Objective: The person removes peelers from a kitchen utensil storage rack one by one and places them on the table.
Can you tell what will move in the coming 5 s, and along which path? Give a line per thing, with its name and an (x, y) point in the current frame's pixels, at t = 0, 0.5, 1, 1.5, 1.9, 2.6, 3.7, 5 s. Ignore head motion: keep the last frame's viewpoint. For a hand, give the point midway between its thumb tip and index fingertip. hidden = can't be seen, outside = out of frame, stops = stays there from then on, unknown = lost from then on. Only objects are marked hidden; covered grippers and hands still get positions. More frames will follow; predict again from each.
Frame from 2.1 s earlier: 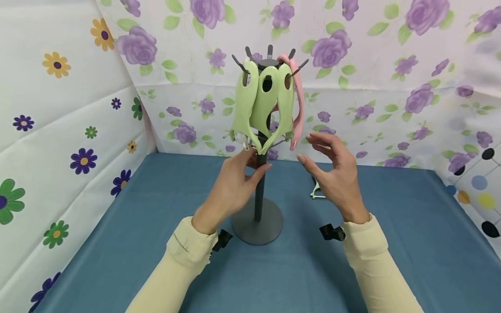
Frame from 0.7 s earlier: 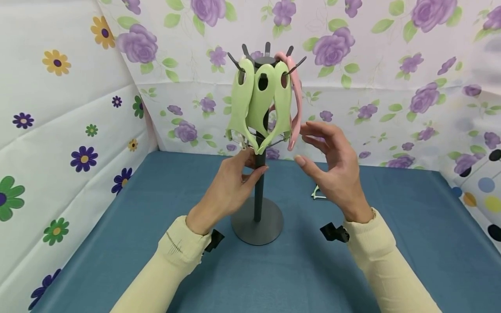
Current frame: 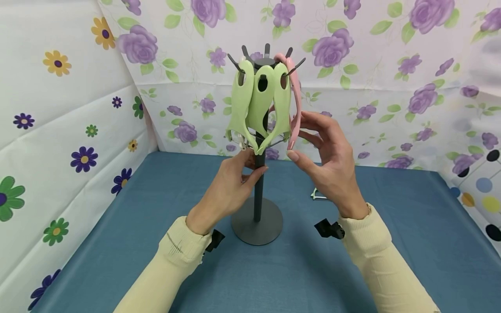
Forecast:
pink peeler: (297, 103) (297, 103) (299, 101) (305, 97) (311, 94) (315, 98) (327, 108) (338, 120)
right hand: (291, 133) (288, 129) (290, 127) (296, 123) (300, 122) (303, 125) (315, 133) (325, 141)

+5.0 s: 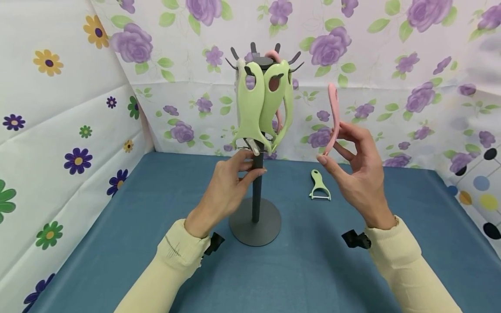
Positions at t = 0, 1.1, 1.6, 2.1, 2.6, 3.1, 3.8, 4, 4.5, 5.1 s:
pink peeler: (336, 120) (341, 125) (345, 126) (349, 129) (351, 131) (353, 133) (354, 135) (354, 136) (354, 140) (355, 146)
right hand: (323, 141) (329, 146) (333, 147) (336, 148) (338, 150) (341, 151) (342, 153) (343, 153) (342, 156) (342, 160)

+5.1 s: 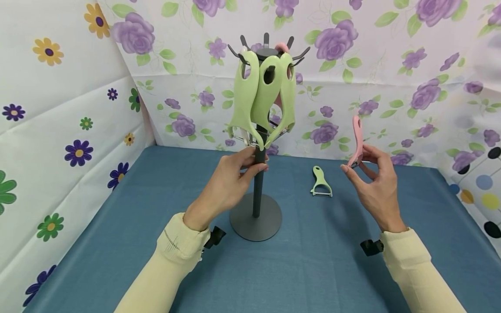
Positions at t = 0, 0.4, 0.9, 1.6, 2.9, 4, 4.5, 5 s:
pink peeler: (359, 143) (358, 145) (358, 149) (355, 156) (352, 168) (346, 176) stops
right hand: (346, 157) (347, 159) (347, 161) (345, 165) (343, 175) (338, 184) (338, 186) (339, 188)

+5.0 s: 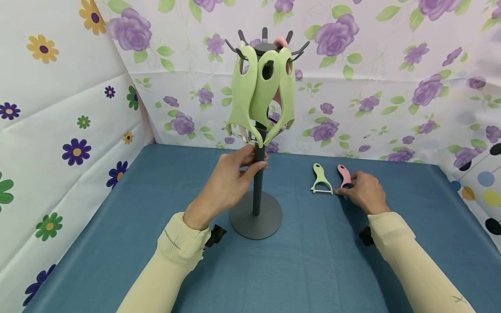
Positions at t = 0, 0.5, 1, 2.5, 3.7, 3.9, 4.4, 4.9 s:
right hand: (340, 185) (339, 186) (340, 185) (334, 166) (322, 152) (320, 148) (315, 143) (314, 138)

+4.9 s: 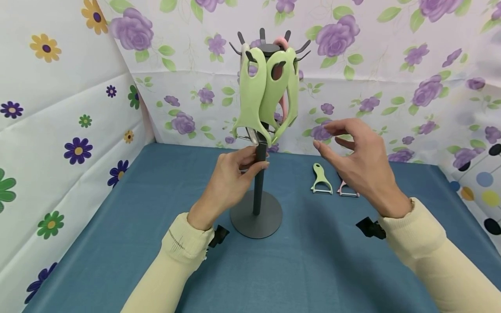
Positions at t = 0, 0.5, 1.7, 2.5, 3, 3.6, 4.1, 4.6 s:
light green peeler: (293, 96) (293, 96) (293, 96) (291, 96) (295, 95) (305, 91) (316, 86) (324, 95)
right hand: (314, 138) (310, 134) (296, 123) (282, 122) (286, 122) (298, 119) (308, 114) (315, 120)

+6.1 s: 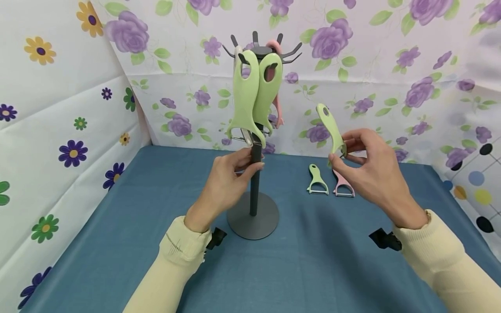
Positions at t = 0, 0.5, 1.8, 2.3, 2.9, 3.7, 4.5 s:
light green peeler: (333, 131) (336, 145) (350, 166) (359, 167) (365, 168) (364, 173) (363, 179)
right hand: (328, 148) (332, 157) (346, 172) (353, 174) (359, 175) (358, 179) (357, 185)

